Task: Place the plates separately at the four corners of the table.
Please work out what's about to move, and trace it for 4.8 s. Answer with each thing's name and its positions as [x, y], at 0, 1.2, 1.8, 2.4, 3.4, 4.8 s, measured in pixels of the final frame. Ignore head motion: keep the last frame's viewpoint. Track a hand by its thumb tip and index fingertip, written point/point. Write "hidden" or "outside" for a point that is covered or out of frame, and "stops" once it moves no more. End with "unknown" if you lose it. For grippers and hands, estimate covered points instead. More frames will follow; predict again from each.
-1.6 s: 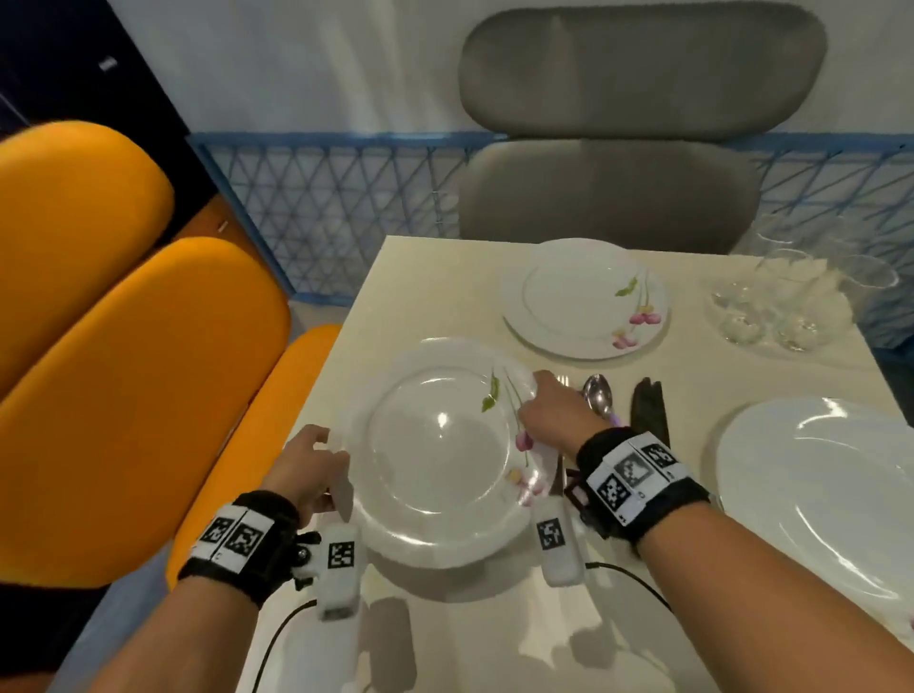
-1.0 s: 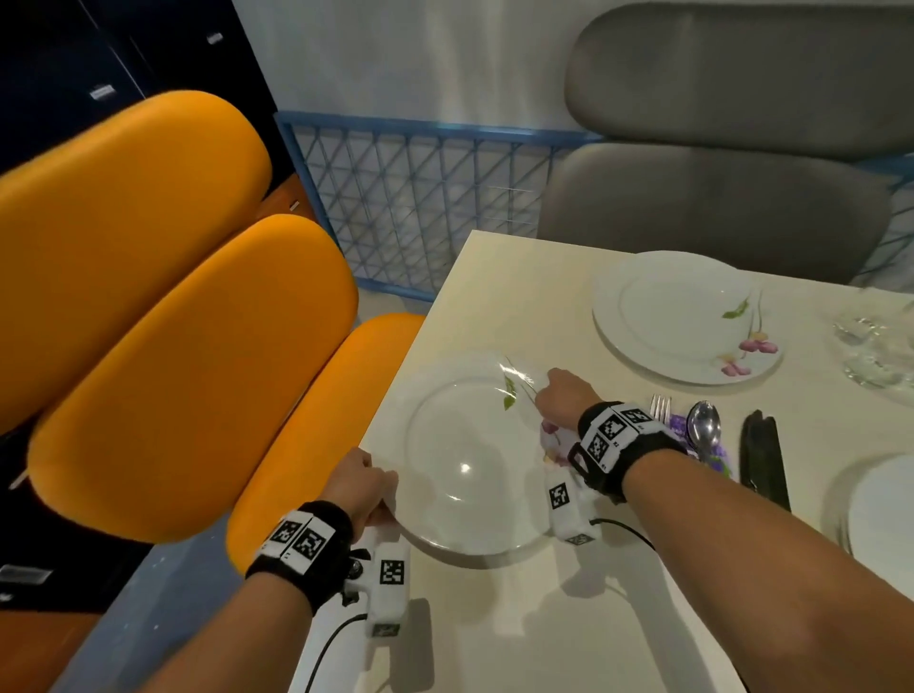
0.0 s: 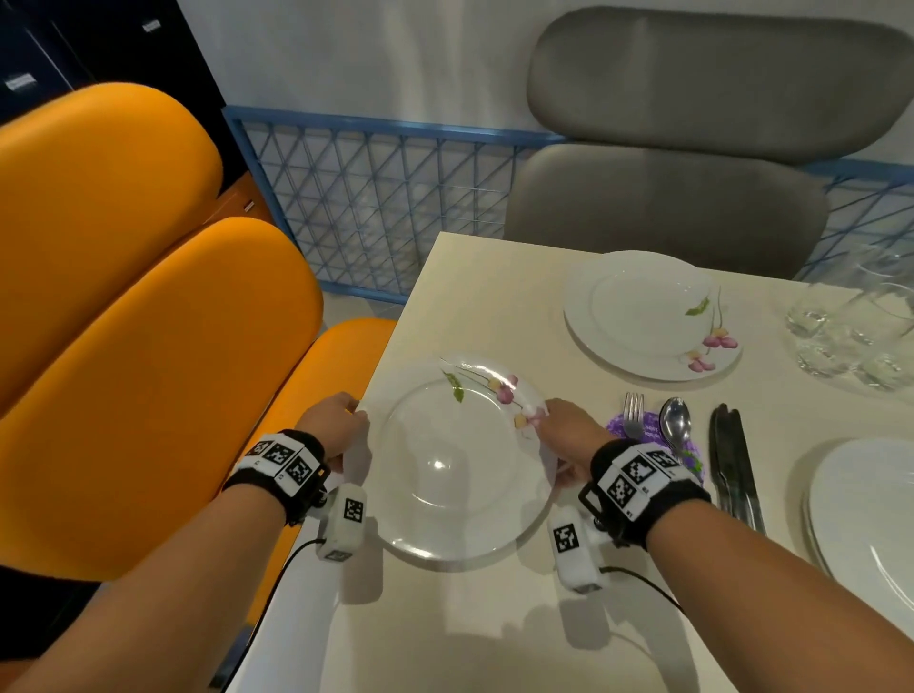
white floral plate: [871, 532] [871, 532] [871, 532] [871, 532] [871, 532] outside
left hand: [364, 414]/[360, 409] [352, 424]/[362, 422] [345, 423]/[354, 423] [349, 413]/[355, 414] [497, 381]/[485, 363] [854, 599]/[807, 548]
right hand: [536, 419]/[532, 425] [548, 435]/[545, 435] [540, 438]/[537, 440] [545, 433]/[544, 441] [805, 430]/[799, 418] outside

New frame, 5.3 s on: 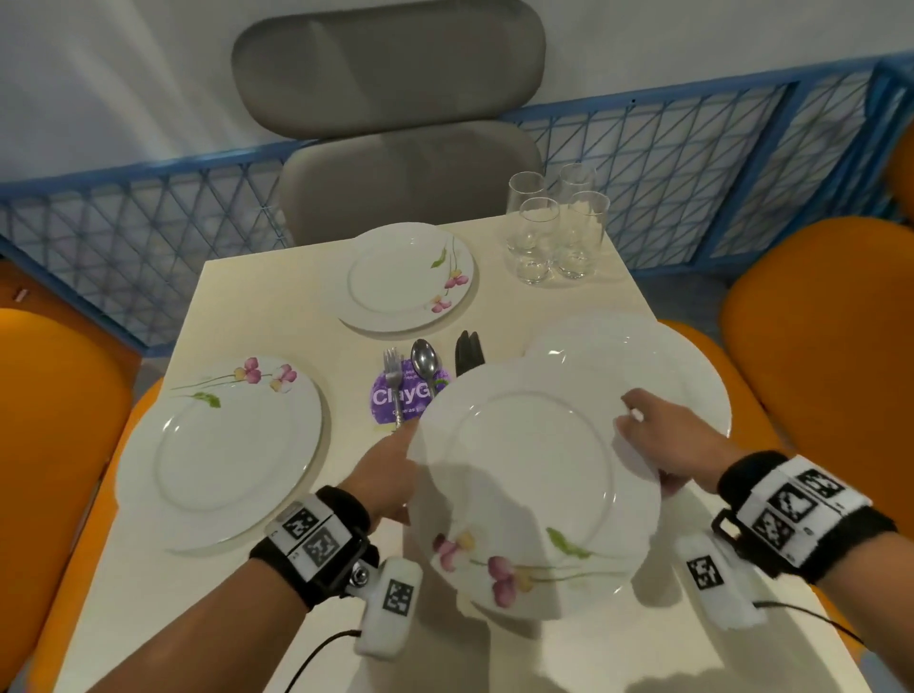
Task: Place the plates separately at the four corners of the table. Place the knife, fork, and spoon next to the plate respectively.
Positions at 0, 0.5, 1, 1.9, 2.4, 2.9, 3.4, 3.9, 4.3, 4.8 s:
white floral plate: [534, 486] [439, 585] [443, 589] [448, 609] [448, 617] [443, 616] [445, 591] stops
white floral plate: [636, 364] [636, 364] [636, 364] [636, 364] [636, 364] [636, 364] [636, 364] [618, 398] [619, 398] [625, 397]
bunch of table knives: [468, 354] [468, 354] [468, 354] [468, 354] [468, 354] [468, 354] [468, 354] [468, 354] [468, 354] [474, 389]
left hand: [433, 476]/[448, 424] [324, 507]/[362, 465] [330, 496]/[357, 476] [297, 557]/[337, 521] [304, 558]/[346, 526] [304, 561]/[345, 529] [368, 481]/[386, 457] [524, 425]/[527, 419] [526, 423]/[528, 418] [413, 469]/[412, 447]
right hand: [624, 411]/[621, 408] [540, 569]/[547, 576] [543, 625]/[543, 661] [559, 580]/[552, 588] [570, 602]/[559, 614] [571, 614]/[561, 613] [646, 483]/[661, 483] [716, 422]/[725, 431] [708, 418]/[719, 430] [488, 417]/[489, 404]

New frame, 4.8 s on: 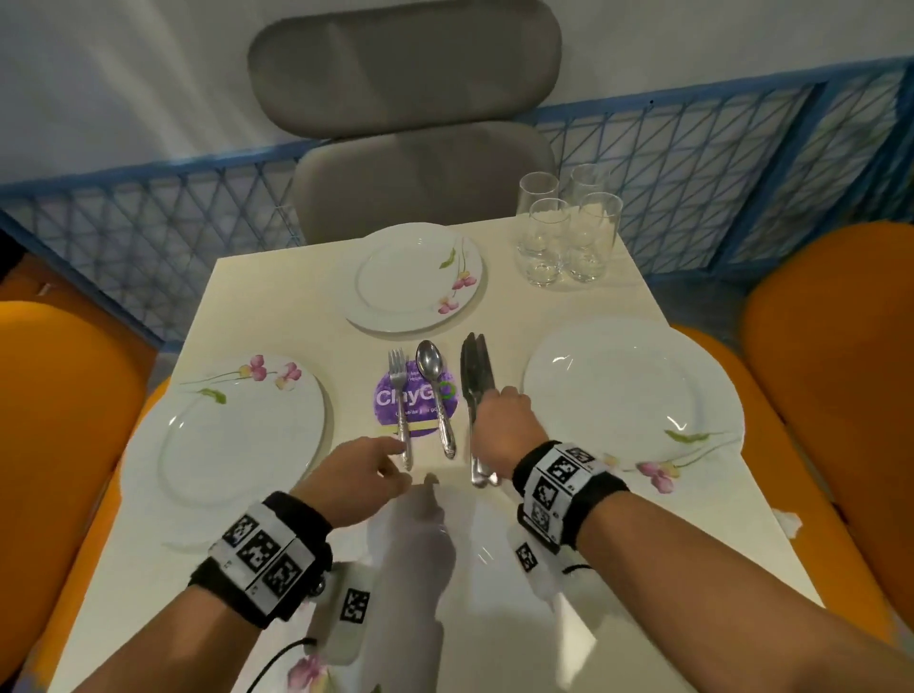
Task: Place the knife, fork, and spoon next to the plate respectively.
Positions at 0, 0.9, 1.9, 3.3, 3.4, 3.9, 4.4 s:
bunch of table knives: [478, 393] [469, 378] [433, 391] [395, 413] [394, 414] [399, 403] [409, 397]
left hand: [411, 473]/[411, 450] [290, 645]/[301, 595] [438, 388]/[462, 383] [400, 401]/[414, 400] [396, 401]/[413, 399] [399, 390]/[417, 387] [408, 385]/[426, 382]
right hand: [490, 422]/[492, 408] [470, 425]/[497, 412] [422, 412]/[411, 404] [627, 305]/[616, 301] [623, 306]/[613, 299] [629, 312]/[619, 303] [622, 306]/[612, 300]

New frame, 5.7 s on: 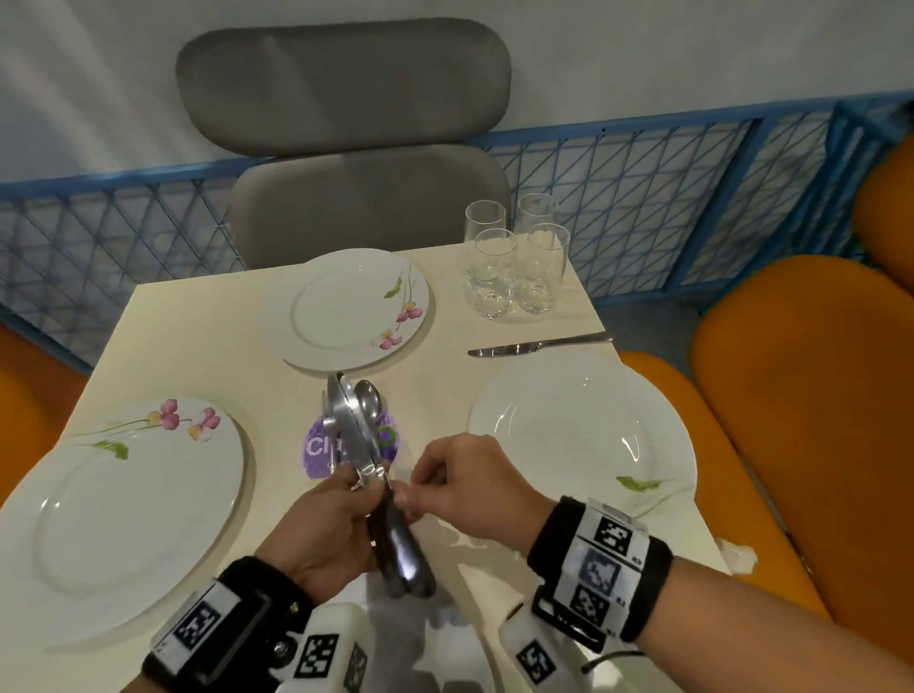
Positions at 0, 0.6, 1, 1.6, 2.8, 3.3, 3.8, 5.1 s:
bunch of table knives: [374, 479] [354, 537] [317, 580] [232, 588] [166, 651] [79, 665] outside outside
silver table knife: hidden [323, 611] [480, 647] outside outside stops
silver table knife: hidden hidden hidden hidden [192, 642] [154, 684] outside outside
left hand: [384, 484]/[401, 472] [376, 541]/[394, 534] [327, 570]/[340, 557] [244, 584]/[252, 589] [194, 691]/[218, 658] outside outside outside
right hand: [398, 493]/[415, 493] [374, 583]/[377, 576] [517, 654]/[512, 646] outside outside [171, 665]/[157, 678] [36, 671]/outside outside

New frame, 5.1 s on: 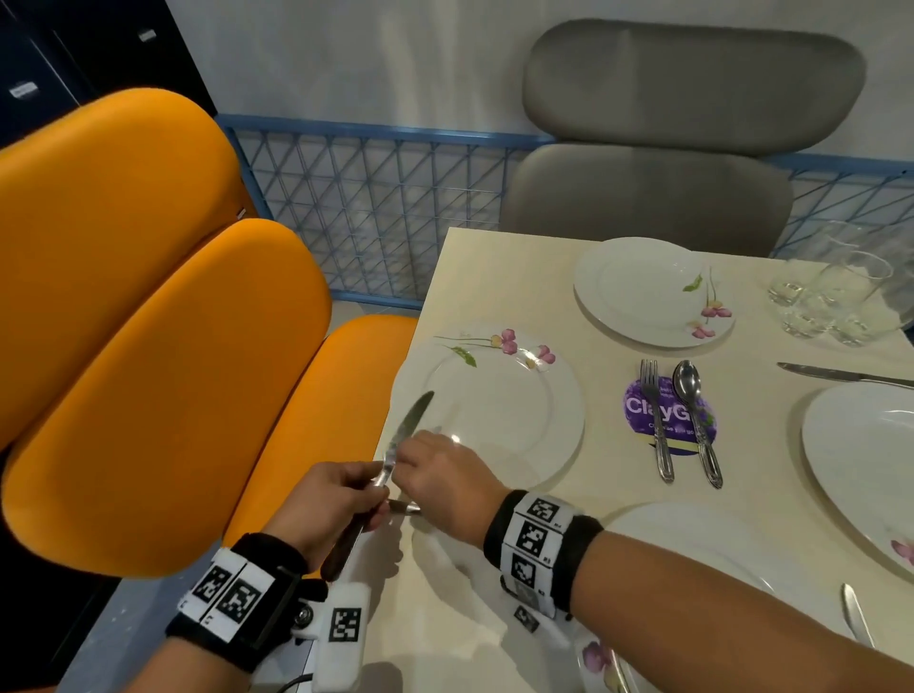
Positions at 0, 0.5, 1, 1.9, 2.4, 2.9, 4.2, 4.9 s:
bunch of table knives: [383, 476] [498, 437] hidden hidden hidden [554, 280] stops
bunch of silver spoons: [697, 419] [697, 419] [697, 419] [697, 419] [697, 419] [697, 419] hidden [712, 433]
left hand: [383, 493]/[398, 483] [455, 492]/[451, 442] unknown
right hand: [425, 505]/[419, 499] [479, 458]/[477, 461] unknown

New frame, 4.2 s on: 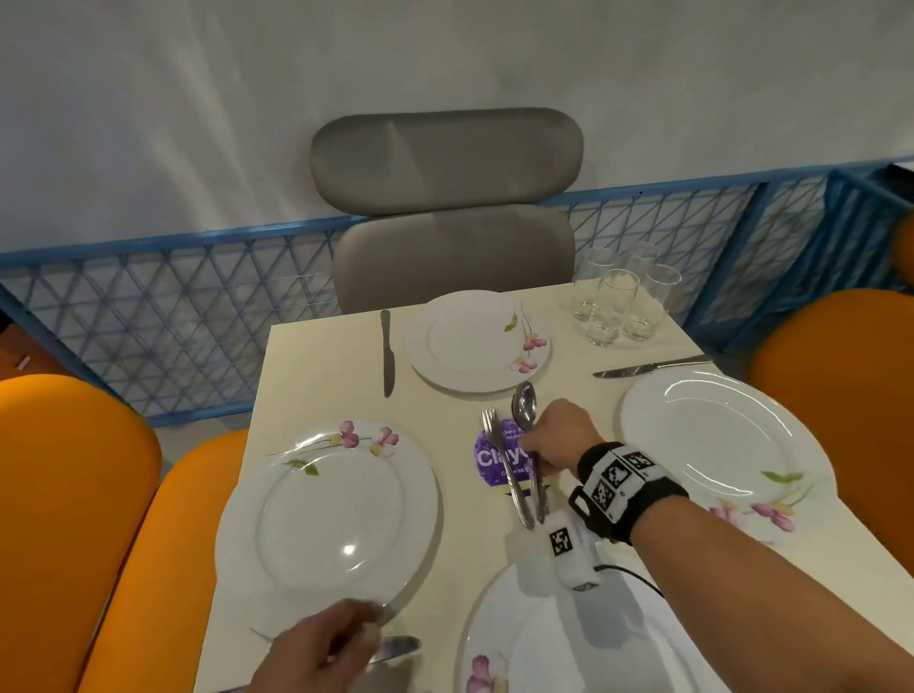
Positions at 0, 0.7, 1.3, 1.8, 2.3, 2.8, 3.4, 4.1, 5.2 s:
bunch of silver spoons: hidden [528, 481] [567, 439] [517, 474] [500, 480] [505, 476] [565, 476] [597, 540] [494, 617]
silver spoon: hidden hidden [656, 364] [670, 346] [653, 352] [650, 353] [664, 354] stops
silver spoon: hidden hidden hidden hidden hidden hidden hidden [770, 574] outside

